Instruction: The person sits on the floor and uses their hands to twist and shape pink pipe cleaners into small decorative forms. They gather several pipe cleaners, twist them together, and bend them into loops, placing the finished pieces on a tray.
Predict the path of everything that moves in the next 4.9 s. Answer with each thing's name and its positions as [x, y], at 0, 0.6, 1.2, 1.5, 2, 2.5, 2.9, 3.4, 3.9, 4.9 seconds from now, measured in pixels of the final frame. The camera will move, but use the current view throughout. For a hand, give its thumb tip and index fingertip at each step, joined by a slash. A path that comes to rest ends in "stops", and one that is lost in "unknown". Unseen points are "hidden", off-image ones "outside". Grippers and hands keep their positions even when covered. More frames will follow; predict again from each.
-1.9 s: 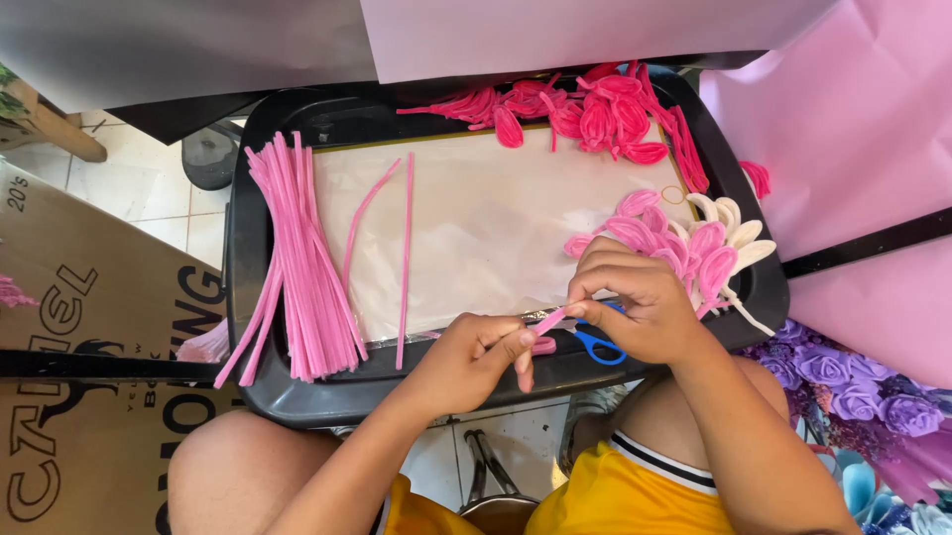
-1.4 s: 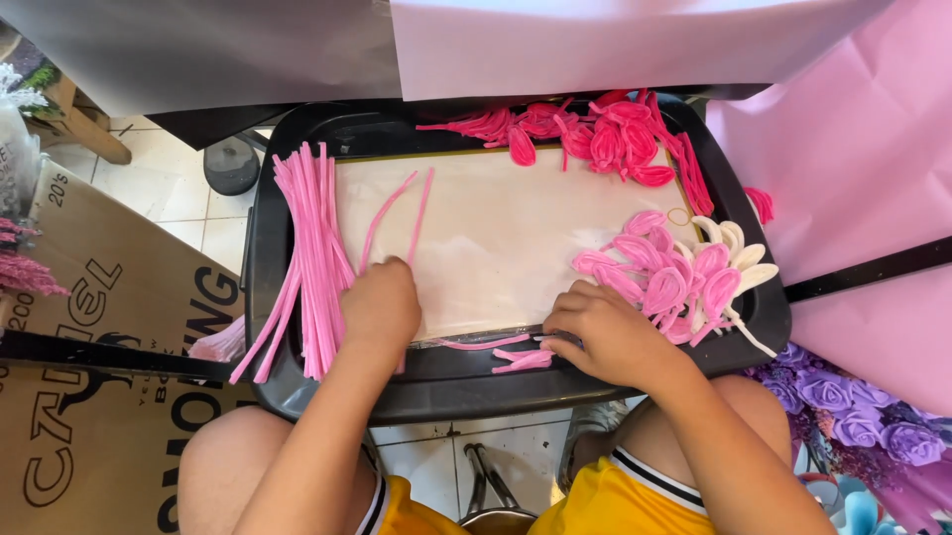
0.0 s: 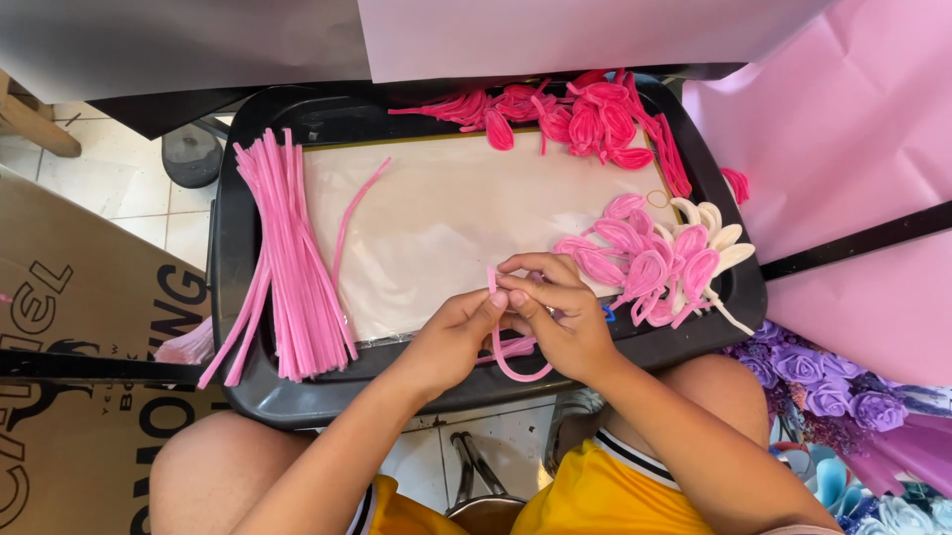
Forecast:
long pink pipe cleaner: [513, 374] [527, 396] [516, 374] [532, 383] [534, 385] [536, 385] [536, 384] [534, 383] [537, 383] [515, 371]
left hand: [510, 286]/[540, 304] [525, 316]/[536, 326] [529, 297]/[521, 340] [538, 328]/[545, 340] [523, 364]/[555, 354] [521, 359]/[547, 321] [524, 353]/[548, 347] [541, 344]/[556, 339] [513, 297]/[542, 309] [505, 298]/[520, 323]
right hand: [511, 294]/[493, 276] [532, 292]/[510, 248] [509, 295]/[505, 290] [509, 289]/[506, 283] [498, 311]/[494, 303] [497, 324]/[495, 299] [489, 337]/[487, 302] [490, 332]/[490, 307] [522, 299]/[530, 281] [503, 304]/[503, 302]

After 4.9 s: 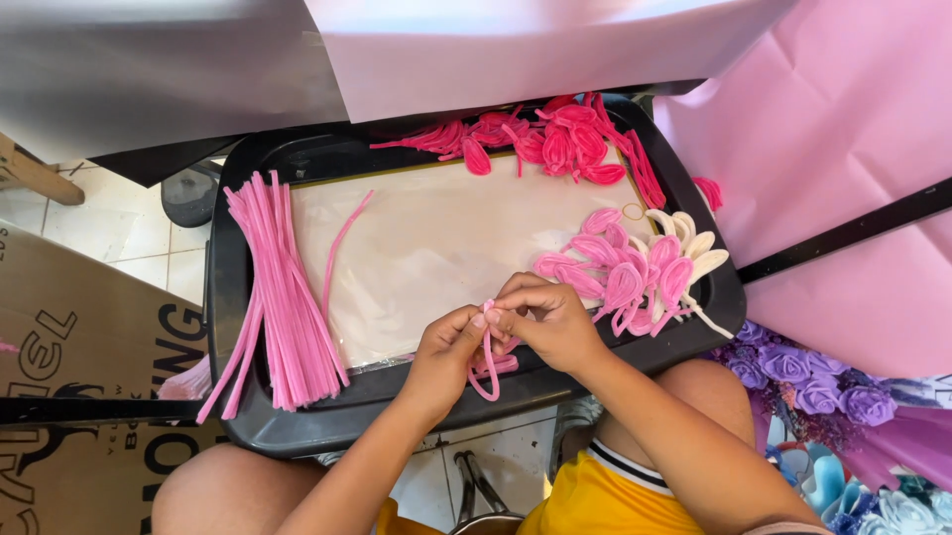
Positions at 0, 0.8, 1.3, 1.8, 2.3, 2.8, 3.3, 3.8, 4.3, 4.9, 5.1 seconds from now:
long pink pipe cleaner: [489, 383] [497, 302] [502, 288] [516, 280] [550, 269] [530, 325] [529, 316] [494, 312] [427, 291] [379, 278] [385, 281]
short folded pink pipe cleaner: [503, 358] [503, 358] [503, 358] [503, 358] [503, 358] [503, 358] [503, 358] [503, 358] [503, 358] [509, 332] [507, 333]
left hand: [484, 314]/[498, 337] [492, 316]/[497, 328] [453, 335]/[475, 323] [488, 310]/[471, 332] [534, 394]/[478, 388] [522, 354]/[539, 346] [558, 384]/[559, 376] [476, 339]/[468, 308] [430, 283]/[435, 277] [387, 273]/[400, 281] [390, 277]/[404, 287]
right hand: [479, 320]/[478, 318] [489, 308]/[488, 300] [519, 270]/[516, 268] [551, 246]/[549, 239] [591, 227]/[592, 216] [534, 265]/[531, 261] [522, 268]/[521, 260] [513, 264]/[510, 260] [508, 259]/[506, 254] [494, 321]/[486, 323] [500, 336]/[489, 313]

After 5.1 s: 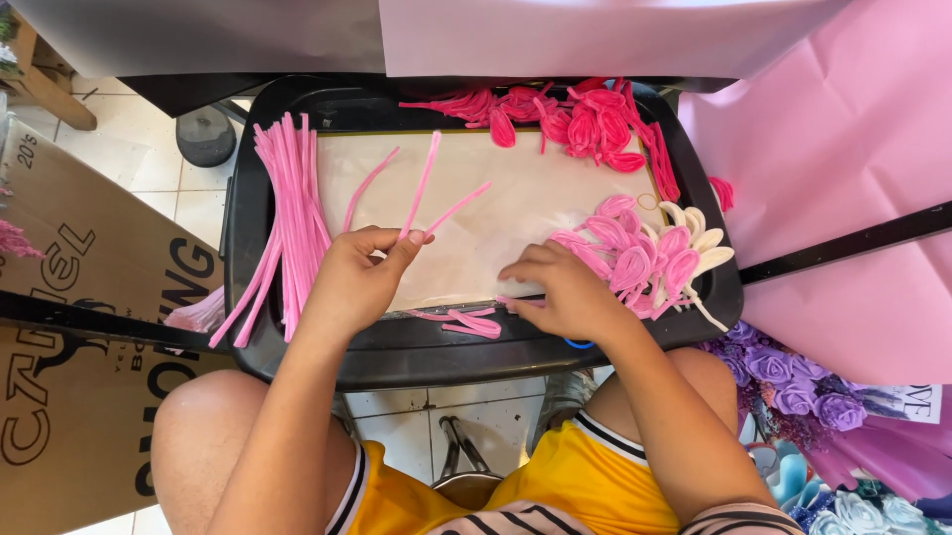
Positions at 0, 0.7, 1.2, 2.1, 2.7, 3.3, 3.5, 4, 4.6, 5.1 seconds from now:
long pink pipe cleaner: [412, 238] [443, 254] [452, 249] [467, 257] [433, 266] [436, 263] [480, 265] [512, 286] [495, 262] [455, 269]
short folded pink pipe cleaner: [474, 327] [483, 284] [491, 255] [509, 257] [540, 240] [518, 274] [500, 288] [516, 292] [489, 344] [484, 333]
left hand: [418, 234]/[429, 245] [448, 256]/[466, 280] [463, 254]/[487, 254] [482, 267]/[506, 259] [423, 228]/[480, 235] [419, 230]/[484, 222] [470, 254]/[527, 247] [508, 278]/[535, 240] [484, 263]/[508, 233] [440, 247]/[467, 213]
right hand: [511, 306]/[503, 283] [496, 300]/[485, 290] [491, 280]/[491, 268] [507, 259]/[506, 271] [558, 230]/[563, 220] [532, 259]/[538, 246] [519, 271]/[522, 258] [515, 279]/[519, 270] [487, 316]/[485, 313] [474, 306]/[466, 302]

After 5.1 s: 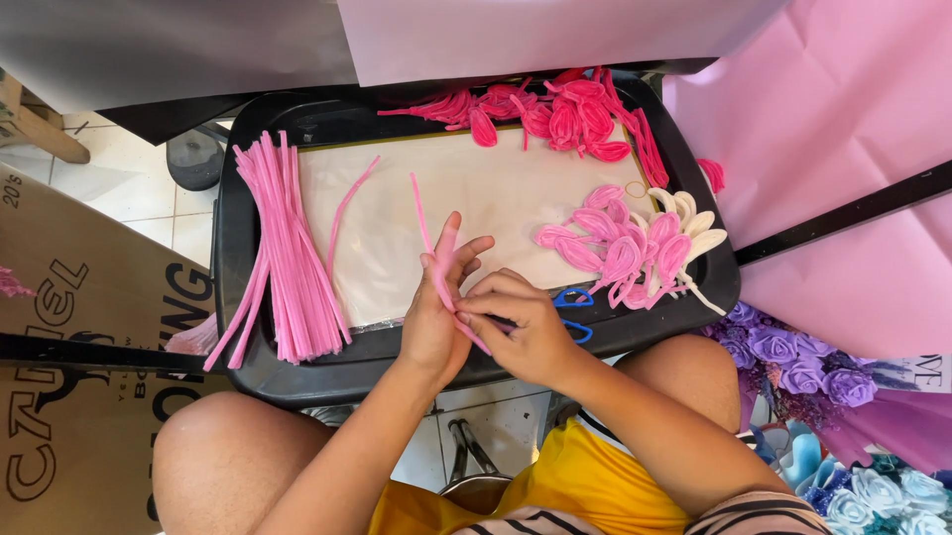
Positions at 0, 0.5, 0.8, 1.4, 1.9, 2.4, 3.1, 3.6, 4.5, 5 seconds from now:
long pink pipe cleaner: [440, 275] [456, 287] [476, 290] [471, 299] [451, 295] [432, 305] [396, 285] [380, 283] [372, 277] [410, 288]
short folded pink pipe cleaner: [515, 309] [515, 309] [515, 309] [515, 309] [515, 309] [515, 309] [515, 309] [515, 309] [489, 308] [499, 300]
short folded pink pipe cleaner: [476, 336] [501, 317] [511, 302] [493, 309] [495, 304] [470, 322] [460, 332] [449, 331] [424, 320] [467, 336]
left hand: [423, 254]/[450, 217] [407, 263]/[468, 229] [489, 300]/[486, 256] [502, 330]/[502, 269] [481, 276]/[501, 281] [390, 256]/[402, 304] [372, 253]/[401, 297] [360, 247]/[389, 296] [359, 238]/[385, 286] [394, 247]/[427, 294]
right hand: [461, 311]/[452, 307] [467, 304]/[455, 300] [479, 289]/[468, 284] [472, 297]/[464, 295] [481, 295]/[478, 300] [471, 318]/[465, 319] [450, 342]/[460, 324] [459, 324]/[472, 362] [503, 312]/[499, 315] [493, 303]/[492, 303]

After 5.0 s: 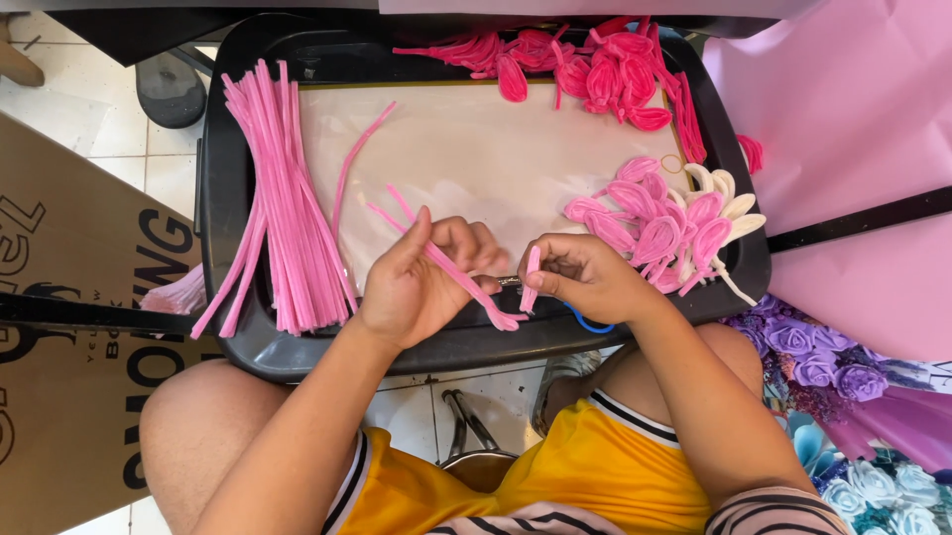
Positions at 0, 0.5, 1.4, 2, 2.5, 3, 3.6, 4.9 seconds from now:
long pink pipe cleaner: [440, 260] [468, 270] [474, 273] [463, 261] [454, 265] [448, 273] [447, 286] [449, 266]
short folded pink pipe cleaner: [531, 278] [544, 256] [497, 300] [493, 284] [494, 324] [480, 316] [466, 311] [475, 291]
short folded pink pipe cleaner: [503, 320] [535, 324] [507, 353] [511, 326] [506, 343] [494, 326] [471, 318] [482, 297]
left hand: [423, 210]/[460, 269] [458, 226]/[525, 244] [466, 221]/[518, 232] [434, 211]/[485, 230] [414, 206]/[466, 229] [406, 205]/[457, 231] [392, 207]/[449, 233] [405, 195]/[446, 237]
right hand: [523, 280]/[522, 280] [541, 258]/[541, 258] [497, 299]/[496, 300] [500, 286]/[492, 312] [493, 302]/[486, 314] [498, 301]/[472, 305] [460, 325]/[466, 315] [490, 297]/[499, 327]

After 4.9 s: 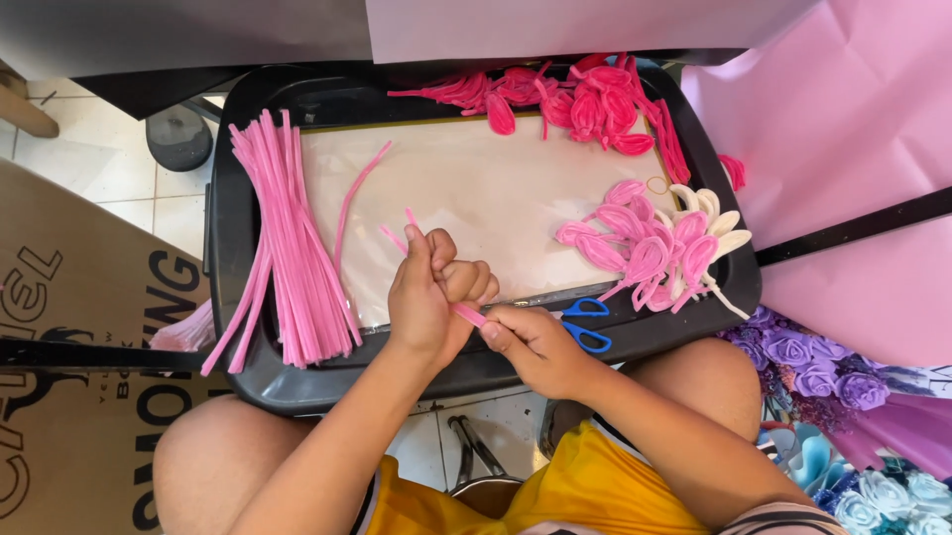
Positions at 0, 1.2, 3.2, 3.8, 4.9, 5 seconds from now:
long pink pipe cleaner: [446, 294] [480, 272] [495, 273] [484, 258] [513, 250] [495, 251]
short folded pink pipe cleaner: [472, 317] [513, 288] [562, 328] [531, 298] [526, 327] [522, 333]
short folded pink pipe cleaner: [479, 322] hidden [573, 341] hidden [531, 338] [528, 344]
left hand: [401, 229]/[442, 266] [516, 289]/[517, 275] [521, 294]/[520, 294] [495, 261]/[506, 264] [486, 266]/[485, 266] [511, 292]/[509, 286]
right hand: [487, 321]/[497, 350] [513, 285]/[516, 322] [529, 301]/[531, 311] [523, 293]/[512, 288] [515, 292]/[508, 297] [507, 304]/[507, 308]

